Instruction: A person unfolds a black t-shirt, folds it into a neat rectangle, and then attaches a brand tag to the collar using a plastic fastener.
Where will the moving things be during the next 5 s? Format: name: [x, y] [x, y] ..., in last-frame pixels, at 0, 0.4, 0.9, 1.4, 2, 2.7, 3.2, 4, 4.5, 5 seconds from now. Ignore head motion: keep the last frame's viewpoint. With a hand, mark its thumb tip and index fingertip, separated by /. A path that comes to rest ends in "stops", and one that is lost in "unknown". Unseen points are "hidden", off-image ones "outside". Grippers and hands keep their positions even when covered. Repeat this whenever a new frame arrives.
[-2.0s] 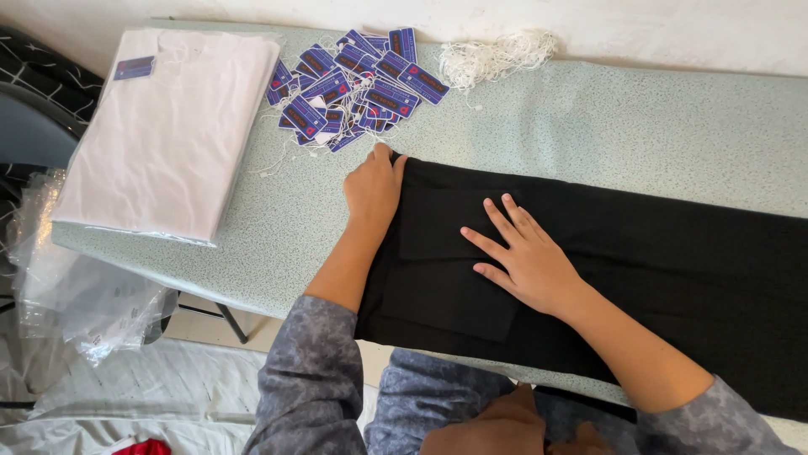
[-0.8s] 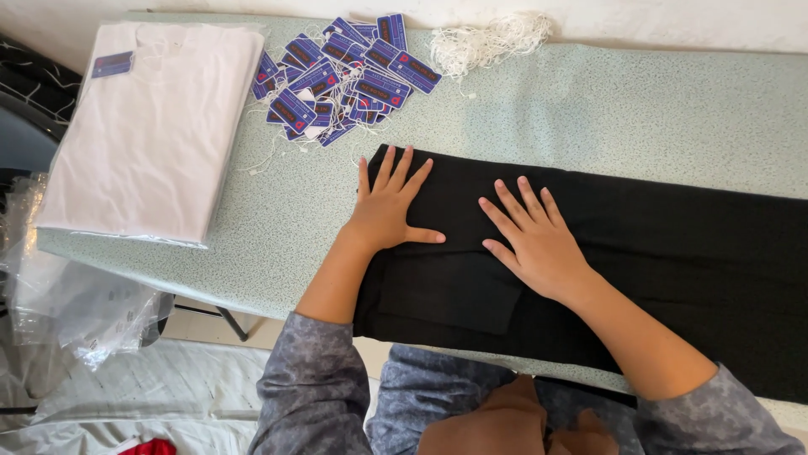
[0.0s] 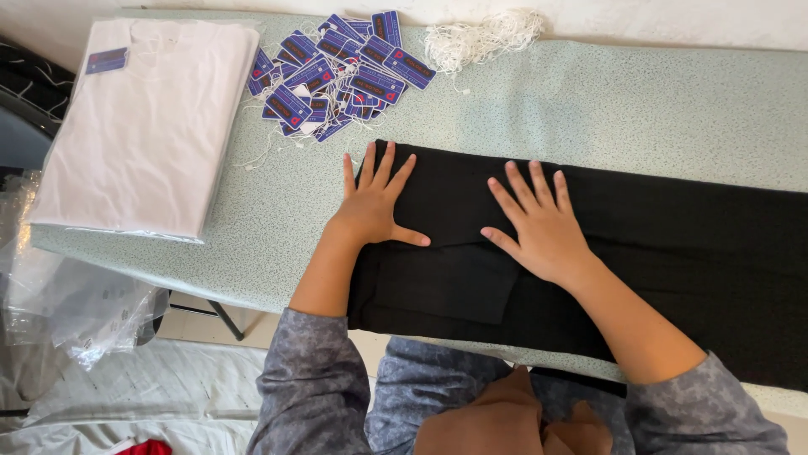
black t-shirt: [591, 265] [593, 266] [593, 266] [593, 266] [593, 266] [601, 265] [609, 242] [625, 232] [586, 258] [571, 367]
right hand: [485, 232]/[491, 181] [489, 225]/[499, 173] [489, 226]/[498, 173] [488, 226]/[497, 174] [489, 226]/[498, 173] [607, 220]/[614, 178] [759, 220]/[786, 195] [435, 352]/[412, 306] [433, 393]/[404, 361] outside

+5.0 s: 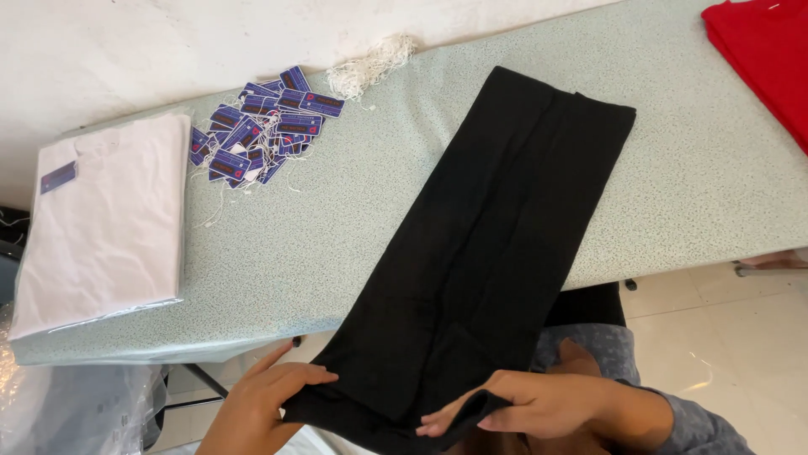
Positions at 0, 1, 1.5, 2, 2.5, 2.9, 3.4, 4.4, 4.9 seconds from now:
black t-shirt: [486, 253] [520, 190] [527, 183] [515, 188] [467, 201] stops
left hand: [299, 410]/[334, 377] [483, 118]/[472, 102] [483, 99]/[461, 72] [513, 201]/[490, 159] [431, 228]/[415, 193] [406, 124]/[383, 118] [411, 114]/[398, 110] [452, 151]/[432, 128] [449, 155]/[433, 133]
right hand: [478, 418]/[432, 426] [612, 134]/[599, 131] [637, 110]/[674, 83] [513, 159]/[514, 121] [462, 176]/[456, 135] [433, 282]/[403, 254] [433, 239]/[409, 216] [414, 102]/[414, 100] [380, 105]/[382, 103]

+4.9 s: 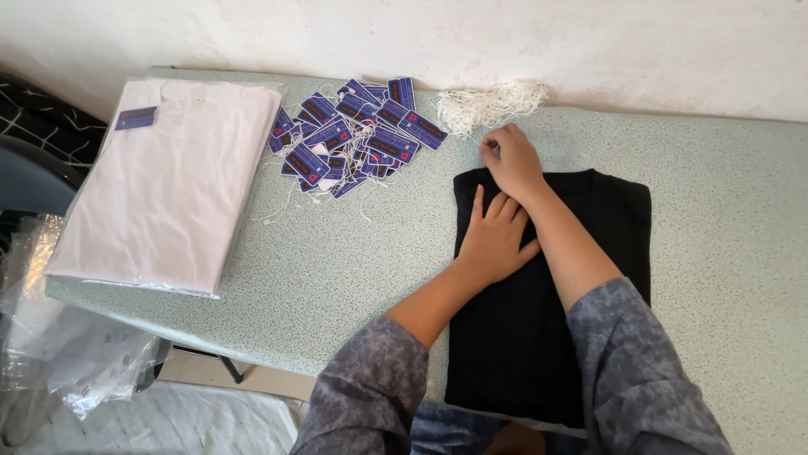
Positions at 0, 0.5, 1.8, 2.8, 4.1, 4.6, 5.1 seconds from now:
bundle of white string fasteners: [489, 106] [491, 111] [488, 135] stops
left hand: [544, 239]/[532, 204] [465, 165]/[444, 131] [460, 161]/[453, 151] [480, 165]/[471, 161] [485, 169]/[480, 164] [483, 166]/[469, 158] [469, 158]/[466, 158]
right hand: [481, 148]/[485, 146] [482, 127]/[479, 134] [554, 126]/[553, 141] [570, 93]/[570, 108] [496, 162]/[490, 164] [490, 142]/[486, 143] [482, 152]/[478, 147]

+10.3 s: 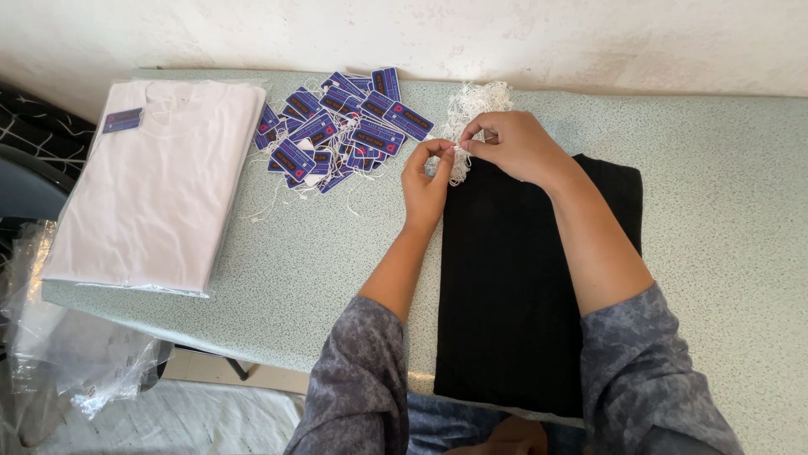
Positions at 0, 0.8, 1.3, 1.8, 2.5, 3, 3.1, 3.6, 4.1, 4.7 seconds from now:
single white string fastener: hidden hidden [504, 152] [519, 177] [545, 218] [545, 217] [547, 216] [548, 214] [547, 222] [548, 224]
left hand: [452, 149]/[453, 145] [453, 151]/[454, 147] [432, 147]/[424, 132] [465, 159]/[447, 137] [512, 200]/[512, 172] [510, 198]/[511, 172] [511, 198]/[512, 172] [524, 177]/[510, 177] [526, 182]/[510, 180] [526, 186]/[511, 181]
right hand: [470, 148]/[465, 144] [468, 159]/[462, 158] [489, 116]/[483, 108] [560, 64]/[549, 43] [531, 163]/[519, 143] [544, 179]/[541, 176] [544, 180]/[544, 178] [548, 181]/[548, 178] [544, 187]/[546, 186] [543, 188]/[544, 189]

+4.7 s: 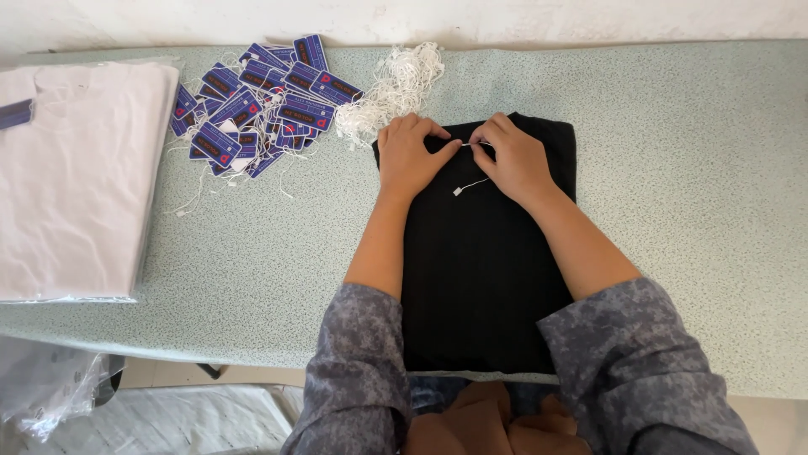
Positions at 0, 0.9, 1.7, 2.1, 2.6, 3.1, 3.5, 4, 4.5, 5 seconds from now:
single white string fastener: [484, 181] [484, 179] [483, 179] [483, 179] [483, 178] [482, 178] [483, 178] [484, 178] [464, 143] [469, 145]
left hand: [459, 144]/[445, 141] [454, 140]/[447, 137] [450, 146]/[450, 141] [452, 148]/[451, 139] [453, 148]/[452, 138] [455, 149]/[452, 138] [454, 149]/[453, 142] [449, 142]/[446, 139] [445, 128]/[443, 128] [450, 120]/[451, 110]
right hand: [476, 145]/[476, 145] [473, 147]/[474, 143] [474, 148]/[477, 144] [472, 146]/[474, 145] [473, 145]/[474, 145] [471, 143]/[472, 144] [471, 144]/[473, 146] [471, 145]/[475, 143] [463, 184]/[463, 173] [482, 137]/[475, 129]

